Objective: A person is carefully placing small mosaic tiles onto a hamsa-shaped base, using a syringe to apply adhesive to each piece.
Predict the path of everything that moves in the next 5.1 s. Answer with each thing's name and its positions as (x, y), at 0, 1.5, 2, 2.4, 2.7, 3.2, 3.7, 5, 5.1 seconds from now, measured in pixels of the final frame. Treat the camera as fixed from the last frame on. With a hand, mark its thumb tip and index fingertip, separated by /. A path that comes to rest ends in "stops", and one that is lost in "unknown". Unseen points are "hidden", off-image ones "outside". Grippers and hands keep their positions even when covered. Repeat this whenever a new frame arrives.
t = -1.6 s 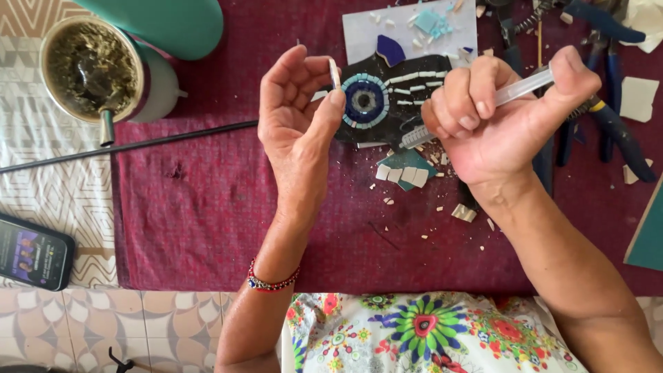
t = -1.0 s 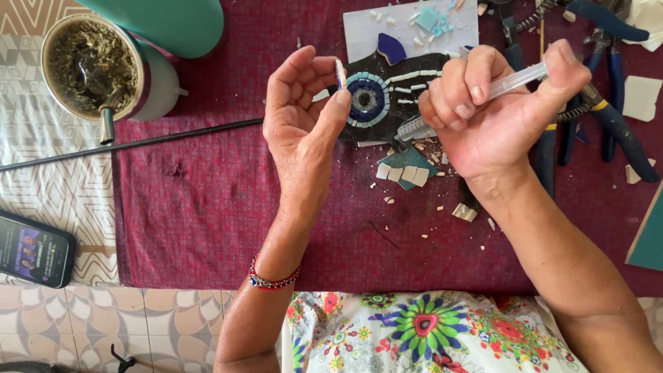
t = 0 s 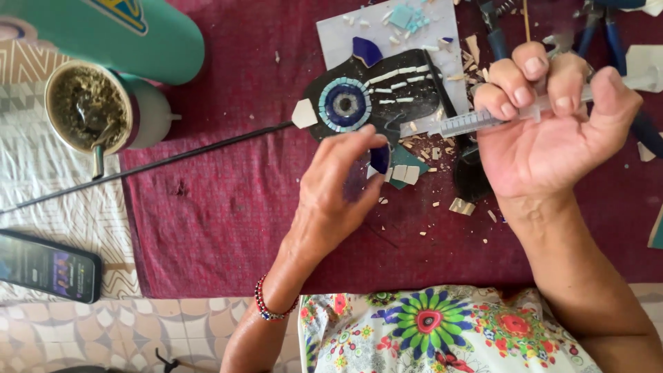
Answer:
clear plastic syringe: (541, 105) (577, 97) (573, 99) (572, 101) (575, 100) (574, 102) (570, 101) stops
dark blue petal-shaped tile: (379, 159) (424, 121) (408, 118) (406, 131) (417, 126) (409, 137) (399, 130) (390, 150) (391, 140)
left hand: (377, 168)/(368, 130) (421, 109)/(416, 118) (398, 128)/(404, 122) (393, 140)/(406, 133) (413, 135)/(416, 133) (402, 145)/(408, 143) (388, 140)/(399, 136) (382, 163)/(390, 160) (382, 154)/(392, 149)
right hand: (606, 72)/(563, 117) (627, 62)/(594, 104) (623, 62)/(589, 104) (620, 63)/(591, 103) (623, 64)/(596, 103) (620, 66)/(591, 105) (611, 67)/(586, 105) (604, 67)/(582, 102) (604, 67)/(582, 102)

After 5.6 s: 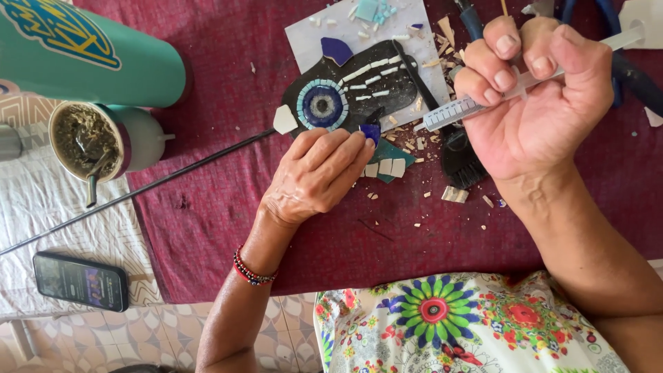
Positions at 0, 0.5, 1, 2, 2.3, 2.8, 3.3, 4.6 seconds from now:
clear plastic syringe: (527, 82) (526, 107) (420, 149) (420, 142) (421, 141) (417, 142) (424, 143) (424, 140)
dark blue petal-shaped tile: (370, 133) (369, 140) (356, 142) (354, 140) (356, 141) (355, 140) (345, 139) (359, 137)
left hand: (363, 149)/(371, 144) (348, 150)/(358, 139) (317, 148)/(323, 118) (338, 138)/(327, 112) (338, 134)/(335, 112) (341, 132)/(336, 115) (350, 152)/(334, 116) (357, 137)/(343, 115)
right hand: (558, 41)/(545, 81) (494, 70)/(484, 117) (365, 152)/(362, 147) (369, 133)/(367, 133) (370, 128)/(368, 131) (371, 125)/(368, 129) (374, 131)/(377, 124) (372, 124)/(375, 123)

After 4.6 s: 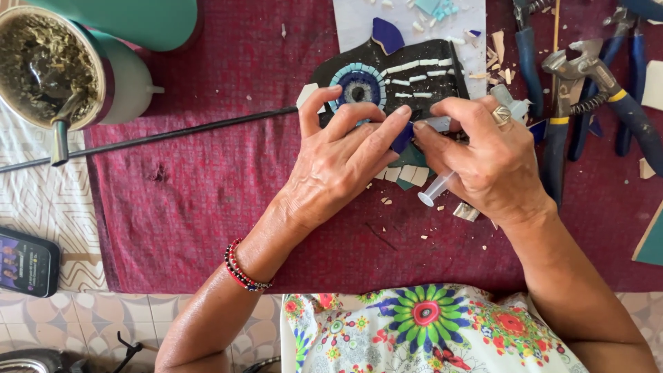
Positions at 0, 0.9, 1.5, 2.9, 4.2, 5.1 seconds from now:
left hand: (397, 136)/(402, 110) (372, 125)/(381, 102) (361, 132)/(391, 115) (356, 136)/(384, 105) (359, 135)/(387, 102) (363, 135)/(384, 99)
right hand: (418, 126)/(419, 125) (401, 143)/(414, 122) (409, 136)/(413, 123) (430, 126)/(418, 124) (404, 139)/(419, 126) (403, 137)/(418, 127)

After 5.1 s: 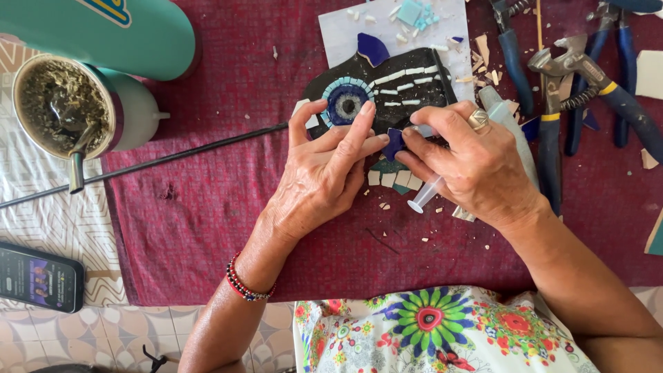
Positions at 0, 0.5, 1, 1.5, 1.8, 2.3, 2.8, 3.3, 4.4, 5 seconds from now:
clear plastic syringe: (461, 156) (481, 171) (606, 10) outside outside outside outside outside (546, 8) (470, 40)
dark blue petal-shaped tile: (372, 49) (372, 49) (378, 47) (340, 47) (346, 56) (382, 83) (381, 84) (381, 87) (363, 49) (373, 45)
left hand: (356, 145)/(371, 111) (337, 100)/(346, 54) (385, 55)/(372, 37) (332, 48)/(333, 15) (318, 56)/(335, 36) (357, 80)/(375, 76) (358, 82)/(374, 86) (357, 83)/(371, 90) (378, 63)/(355, 19) (381, 56)/outside
right hand: (396, 145)/(410, 134) (434, 148)/(418, 139) (540, 22)/outside outside outside outside outside outside outside (423, 37)/(422, 19)

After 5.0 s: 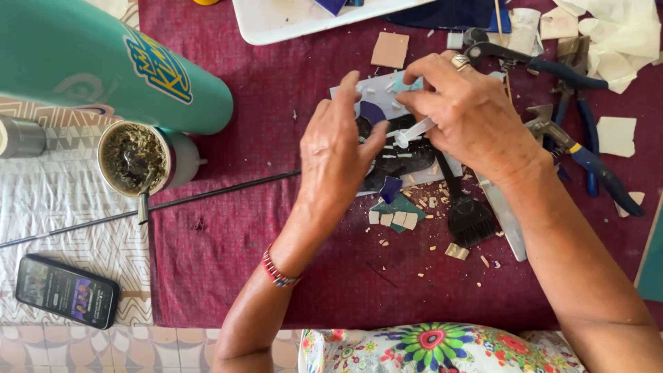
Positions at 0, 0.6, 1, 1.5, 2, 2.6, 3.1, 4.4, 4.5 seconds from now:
clear plastic syringe: (448, 110) (428, 118) (427, 119) (425, 121) (450, 106) (438, 119) (438, 120) (431, 123) (432, 123)
left hand: (378, 120)/(353, 74) (347, 114)/(344, 75) (354, 119)/(346, 77) (361, 116)/(351, 87) (361, 118)/(350, 86) (361, 118)/(352, 85) (360, 119)/(353, 87) (346, 118)/(345, 81) (346, 118)/(345, 81)
right hand: (411, 107)/(409, 94) (388, 115)/(378, 117) (385, 109)/(380, 113) (385, 106)/(376, 116) (408, 93)/(396, 98) (405, 111)/(387, 116) (402, 115)/(388, 117) (411, 128)/(377, 120) (410, 129)/(378, 120)

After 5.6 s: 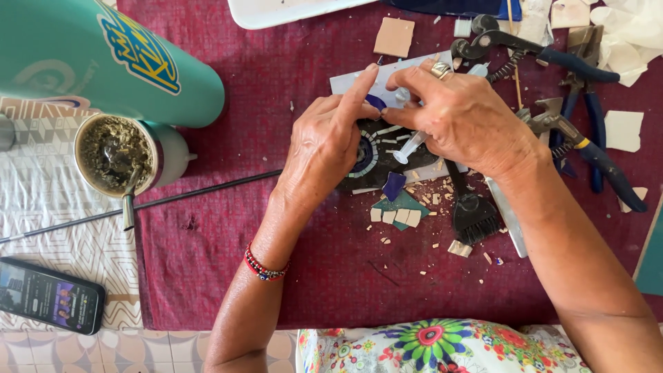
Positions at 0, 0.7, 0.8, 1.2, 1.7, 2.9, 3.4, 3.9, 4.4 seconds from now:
clear plastic syringe: (442, 112) (443, 113) (443, 113) (442, 113) (461, 108) (467, 155) (477, 149) (471, 152) (468, 155)
left hand: (340, 122)/(369, 71) (340, 122)/(372, 74) (340, 122)/(371, 73) (341, 121)/(372, 75) (361, 118)/(381, 79) (383, 135)/(402, 117) (392, 130)/(406, 121) (409, 145)/(414, 136) (409, 145)/(411, 143)
right hand: (402, 105)/(382, 110) (405, 105)/(378, 109) (406, 106)/(378, 109) (406, 106)/(379, 109) (404, 108)/(418, 106) (440, 133)/(438, 146) (436, 120)/(443, 136) (426, 132)/(431, 137) (423, 134)/(425, 136)

